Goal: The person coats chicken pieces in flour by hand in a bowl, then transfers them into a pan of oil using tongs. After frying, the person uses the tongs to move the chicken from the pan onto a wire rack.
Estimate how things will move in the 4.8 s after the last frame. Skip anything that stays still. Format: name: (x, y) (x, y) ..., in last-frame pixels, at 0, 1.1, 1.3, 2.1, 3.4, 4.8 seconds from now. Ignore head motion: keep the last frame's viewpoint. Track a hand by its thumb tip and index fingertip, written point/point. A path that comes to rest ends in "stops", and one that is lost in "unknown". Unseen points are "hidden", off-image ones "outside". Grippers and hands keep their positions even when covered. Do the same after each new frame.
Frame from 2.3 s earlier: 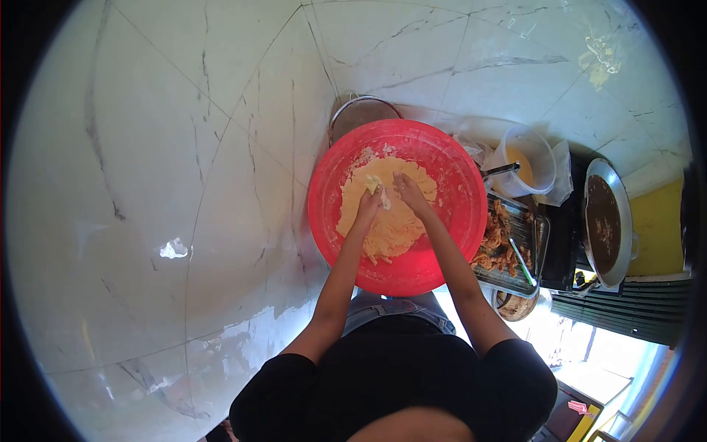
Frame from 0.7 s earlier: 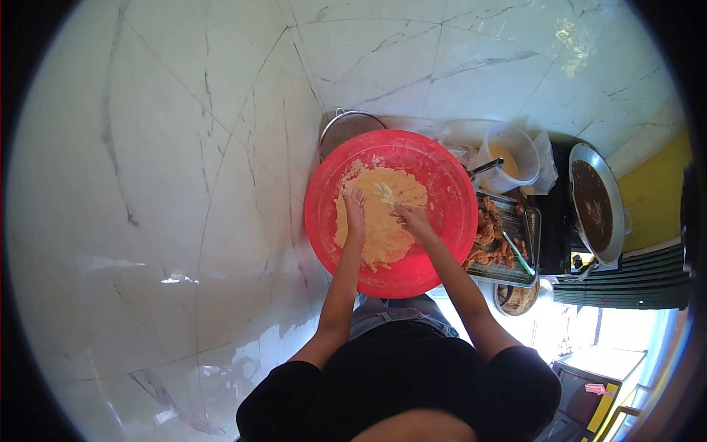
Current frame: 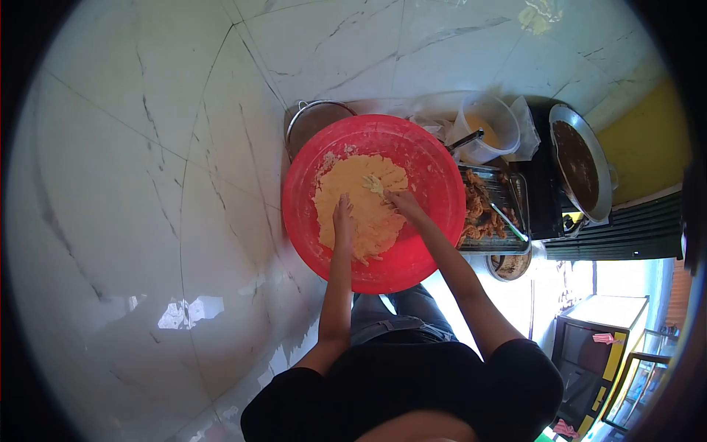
flour-coated raw chicken piece: (377, 188) (361, 192) (364, 192) (359, 191) (581, 207) (567, 185)
left hand: (343, 195)/(346, 195) (352, 186)/(346, 183) (339, 195)/(327, 193) (346, 207)/(339, 201) (525, 216)/(521, 207) (546, 226)/(542, 220)
right hand: (383, 191)/(383, 201) (370, 178)/(366, 177) (369, 182)/(369, 184) (363, 202)/(372, 195) (608, 221)/(609, 210) (587, 242)/(585, 238)

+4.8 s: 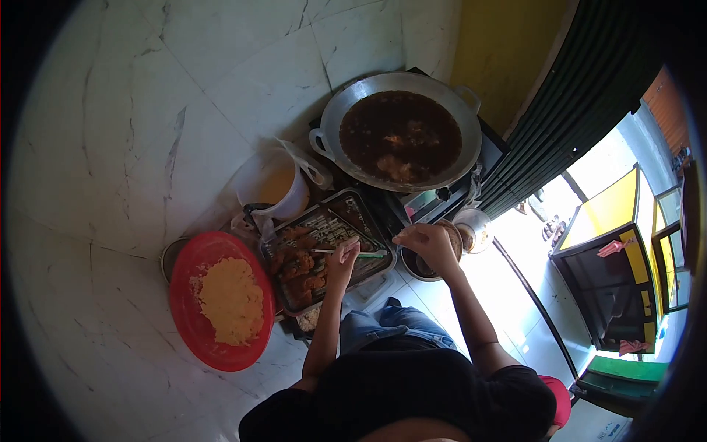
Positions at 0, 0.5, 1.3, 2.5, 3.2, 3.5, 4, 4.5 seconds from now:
left hand: (356, 247)/(357, 239) (244, 306)/(256, 301) (201, 353)/(202, 350) (202, 353)/(202, 350) (202, 352)/(203, 349) (201, 352)/(202, 350) (208, 349)/(208, 347) (232, 330)/(230, 321)
right hand: (402, 241)/(401, 235) (288, 298)/(295, 295) (236, 325)/(236, 313) (214, 313)/(212, 306) (220, 324)/(227, 319) (234, 283)/(238, 269) (226, 309)/(225, 306) (245, 302)/(241, 294)

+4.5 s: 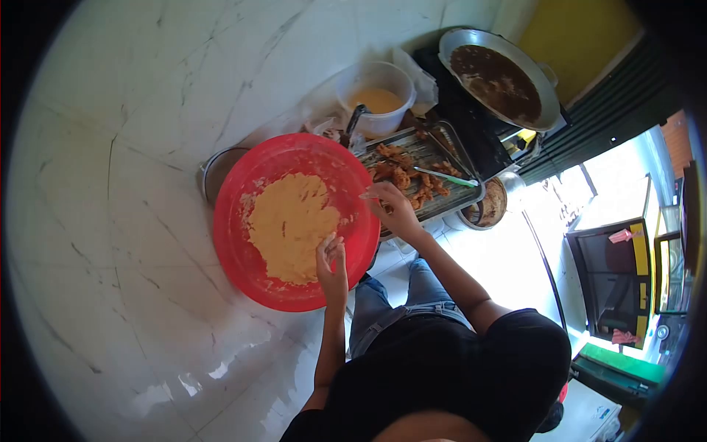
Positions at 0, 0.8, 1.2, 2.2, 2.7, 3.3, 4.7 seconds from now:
metal tongs with green grip: (445, 176) (445, 175) (456, 168) (533, 198) (598, 182) (604, 149) (594, 124)
left hand: (341, 247)/(335, 236) (461, 202)/(456, 198) (454, 180)/(448, 183) (547, 201)/(537, 198) (528, 151)/(522, 154) (512, 146)/(510, 144) (512, 147)/(512, 144)
right hand: (371, 207)/(367, 196) (464, 186)/(470, 178) (472, 185)/(481, 180) (560, 228)/(549, 220) (606, 208)/(601, 204) (614, 176)/(607, 174) (611, 153)/(601, 151)

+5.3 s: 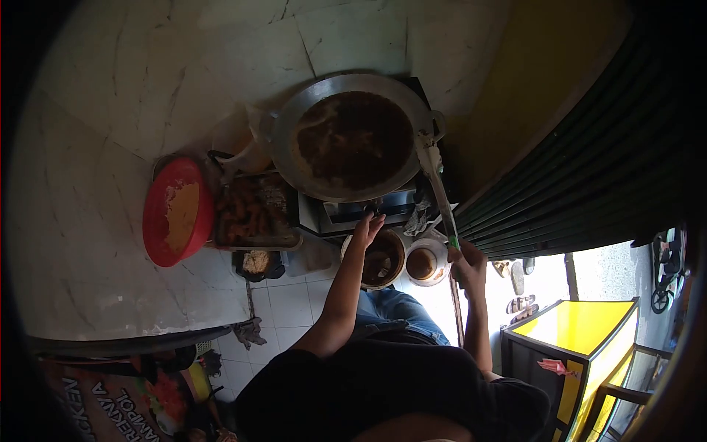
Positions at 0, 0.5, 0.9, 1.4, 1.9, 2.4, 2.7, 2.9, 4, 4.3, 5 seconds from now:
metal tongs with green grip: (440, 193) (427, 152) (379, 141) (362, 142) (370, 139) (375, 129) (380, 128) (382, 126) (385, 135) (391, 137) (387, 148)
left hand: (370, 212)/(375, 212) (307, 233)/(303, 229) (294, 228)/(285, 220) (293, 226)/(284, 219) (363, 220)/(376, 226) (367, 214)/(375, 213) (367, 215)/(375, 214) (367, 215)/(375, 213) (283, 228)/(279, 221) (291, 222)/(283, 214) (295, 222)/(286, 214)
right hand: (453, 249)/(452, 245) (451, 195)/(457, 179) (405, 158)/(415, 136) (388, 152)/(392, 134) (397, 152)/(401, 135) (404, 143)/(410, 125) (408, 141)/(415, 125) (411, 139)/(419, 122) (409, 143)/(417, 127) (419, 151)/(425, 134) (424, 169)/(420, 141)

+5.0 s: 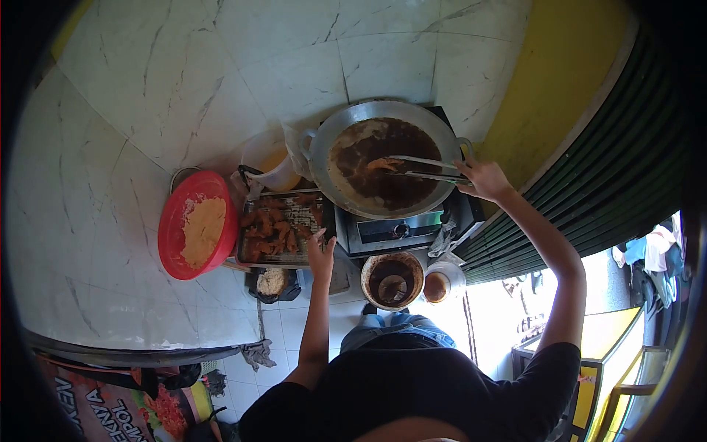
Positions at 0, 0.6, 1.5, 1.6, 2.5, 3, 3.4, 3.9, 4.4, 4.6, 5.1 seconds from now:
right hand: (461, 189)/(458, 163) (461, 193)/(458, 170) (464, 198)/(461, 174) (464, 197)/(461, 173) (467, 196)/(464, 173) (467, 198)/(464, 173) (468, 198)/(464, 174) (469, 199)/(466, 174) (472, 203)/(469, 179) stops

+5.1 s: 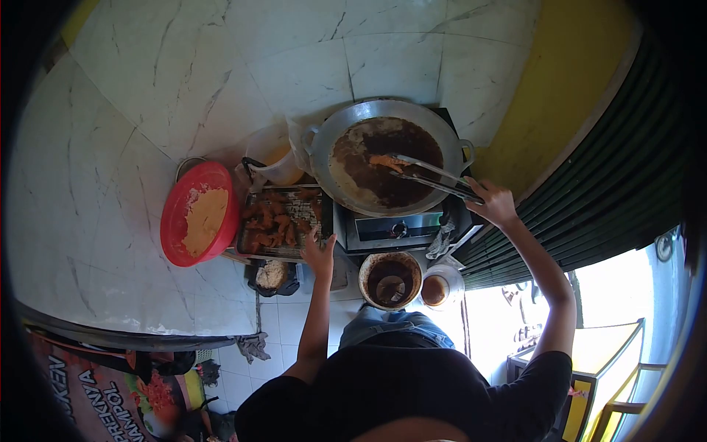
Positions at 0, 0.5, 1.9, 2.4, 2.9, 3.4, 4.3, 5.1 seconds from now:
metal tongs with green grip: (434, 176) (404, 159) (269, 182) (316, 155) (448, 167) (429, 168) (431, 176) (420, 174)
long fried chicken piece: (386, 161) (358, 141) (288, 204) stops
small fried chicken piece: hidden hidden hidden hidden (403, 165) (403, 165) (388, 166) (375, 162)
left hand: (335, 236)/(319, 228) (287, 266)/(279, 264) (266, 252)/(263, 248) (267, 235)/(264, 228) (320, 227)/(315, 220) (324, 234)/(318, 227) (323, 235)/(319, 228) (325, 236)/(324, 230)
right hand: (471, 203)/(470, 178) (437, 185)/(439, 159) (285, 176)/(279, 169) (353, 164)/(347, 140) (478, 183)/(481, 165) (454, 176)/(456, 163) (462, 197)/(459, 173) (455, 198)/(451, 173)

